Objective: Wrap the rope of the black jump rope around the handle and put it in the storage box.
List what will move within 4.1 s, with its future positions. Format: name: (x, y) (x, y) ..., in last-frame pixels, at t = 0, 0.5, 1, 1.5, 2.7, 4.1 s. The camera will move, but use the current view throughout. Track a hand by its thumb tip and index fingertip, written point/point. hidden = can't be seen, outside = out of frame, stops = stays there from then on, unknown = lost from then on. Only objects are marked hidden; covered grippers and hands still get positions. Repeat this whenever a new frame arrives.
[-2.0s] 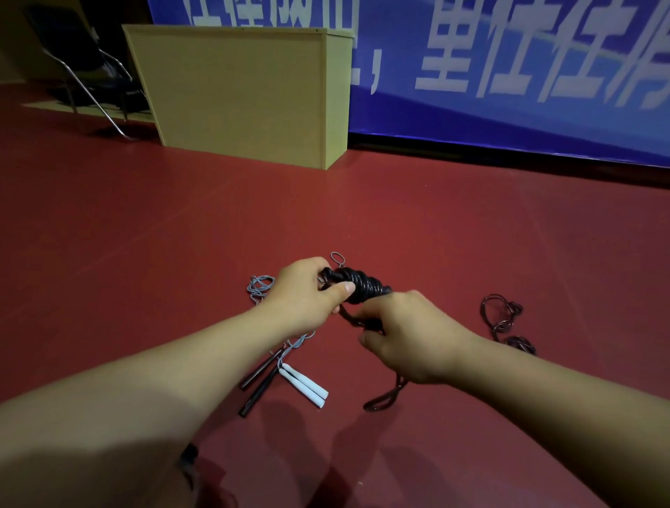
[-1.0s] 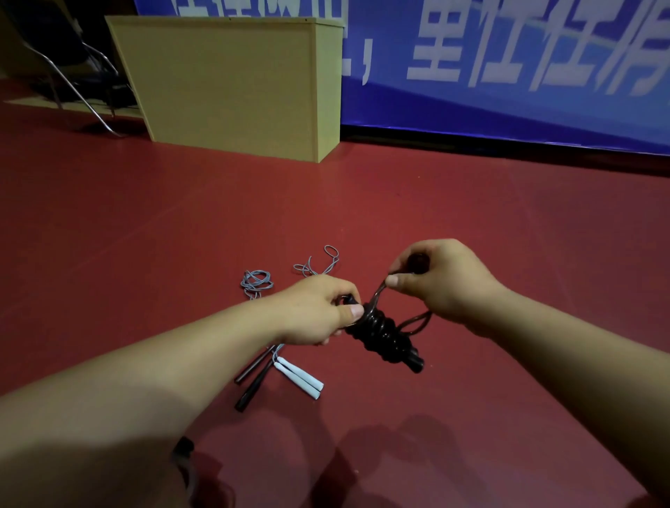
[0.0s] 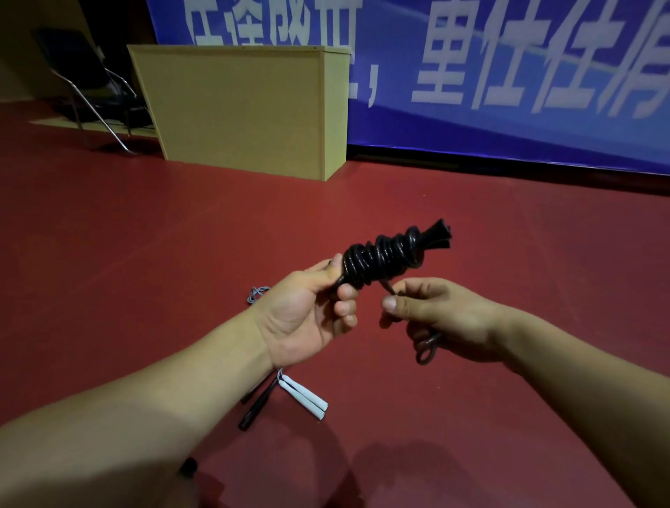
black jump rope: (382, 259) (355, 256) (340, 265) (347, 256) (352, 264) (392, 335)
left hand: (349, 258)/(358, 263) (325, 255)/(336, 264) (312, 261)/(317, 274) (320, 254)/(332, 265) (322, 255)/(331, 266) (369, 307)/(363, 322)
right hand: (380, 306)/(383, 310) (344, 317)/(346, 314) (353, 343)/(340, 333) (347, 327)/(330, 339) (366, 272)/(359, 310) (384, 287)/(388, 289)

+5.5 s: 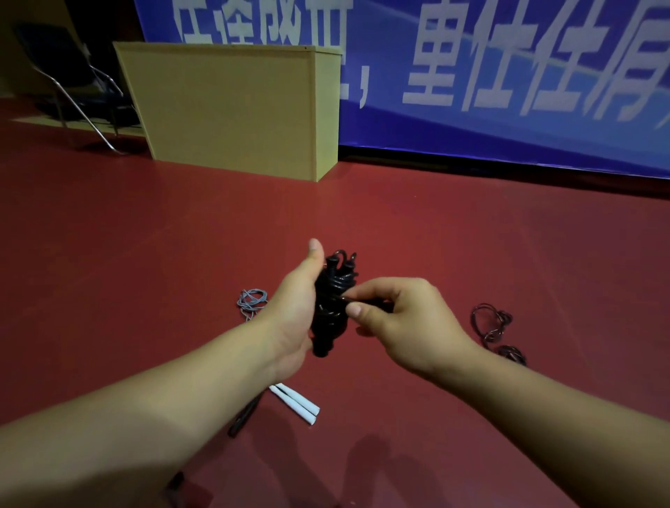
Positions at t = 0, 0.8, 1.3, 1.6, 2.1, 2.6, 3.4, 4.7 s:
black jump rope: (332, 302) (328, 323) (330, 318) (330, 314) (332, 337) (330, 324) (338, 326) (341, 330)
left hand: (320, 240)/(362, 284) (357, 270)/(363, 309) (356, 265)/(360, 291) (353, 265)/(355, 288) (367, 278)/(371, 308) (359, 271)/(363, 283) (363, 273)/(365, 289) (372, 285)/(375, 288)
right hand: (350, 306)/(341, 300) (355, 295)/(364, 316) (376, 296)/(367, 281) (375, 292)/(375, 293) (367, 302)/(367, 263) (366, 282)/(374, 291) (365, 287)/(360, 278) (367, 279)/(370, 272)

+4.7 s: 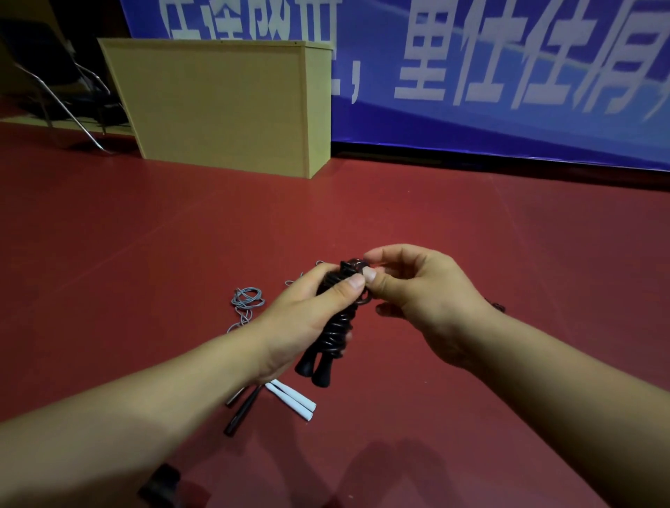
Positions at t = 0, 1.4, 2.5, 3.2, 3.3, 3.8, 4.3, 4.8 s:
black jump rope: (334, 326) (324, 327) (332, 328) (313, 279) (298, 275) (137, 359) outside outside
left hand: (363, 280)/(367, 283) (349, 264)/(353, 287) (365, 280)/(352, 300) (344, 268)/(325, 287) (330, 265)/(306, 285) (167, 296)/(160, 347) (12, 430)/(1, 480) outside
right hand: (359, 274)/(361, 267) (346, 278)/(354, 276) (371, 274)/(351, 266) (349, 275)/(353, 283) (337, 273)/(343, 280) (201, 290)/(202, 303) (40, 419)/(34, 432) (91, 497)/(75, 504)

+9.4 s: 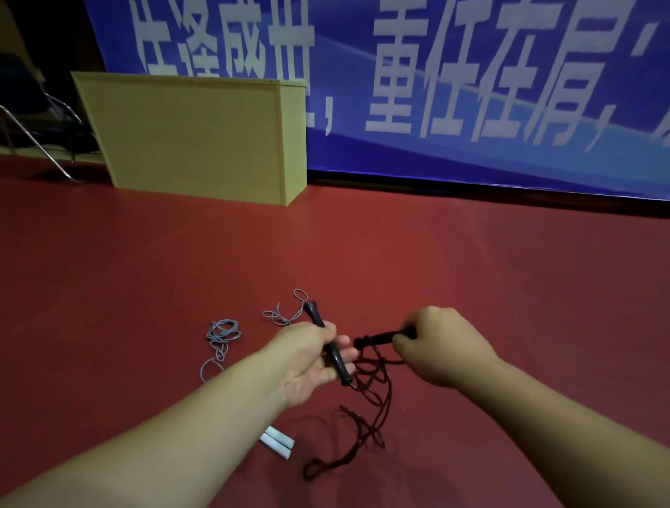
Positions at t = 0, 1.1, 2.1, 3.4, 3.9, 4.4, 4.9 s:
black jump rope: (361, 361) (360, 343) (337, 325) (326, 315) (300, 310) (274, 305) (314, 331)
left hand: (335, 332)/(340, 331) (358, 323)/(366, 324) (331, 294)/(339, 305) (334, 307)/(346, 316) (301, 290)/(309, 296) (279, 300)/(282, 308) (304, 340)/(310, 345)
right hand: (400, 332)/(409, 345) (377, 329)/(361, 323) (350, 338)/(340, 349) (337, 310)/(323, 342) (347, 320)/(337, 366) (364, 366)/(363, 387) (384, 331)/(377, 334)

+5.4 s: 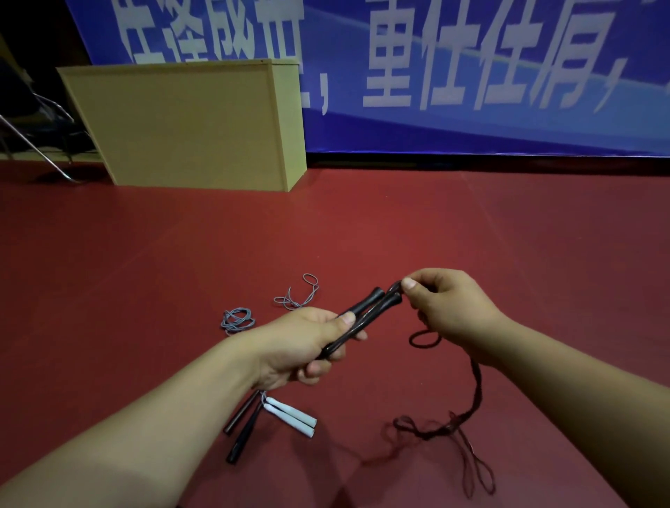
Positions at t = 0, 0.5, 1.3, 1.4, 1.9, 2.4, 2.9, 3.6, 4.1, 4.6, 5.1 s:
black jump rope: (358, 318) (369, 327) (354, 295) (350, 293) (339, 288) (333, 286) (332, 289) (365, 322) (376, 347) (396, 357) (346, 260)
left hand: (355, 313)/(365, 338) (372, 335)/(372, 356) (357, 304)/(369, 309) (355, 298)/(364, 305) (346, 286)/(354, 298) (336, 288)/(341, 298) (334, 299)/(335, 308) (365, 340)/(366, 343) (377, 365)/(377, 370) (391, 377)/(396, 383) (338, 260)/(370, 261)
right hand: (404, 279)/(399, 297) (398, 278)/(394, 294) (394, 307)/(386, 313) (399, 307)/(380, 310) (381, 321)/(375, 325) (402, 309)/(397, 316) (424, 287)/(416, 283) (369, 292)/(366, 281) (379, 304)/(376, 284) (421, 309)/(424, 292) (386, 280)/(374, 315)

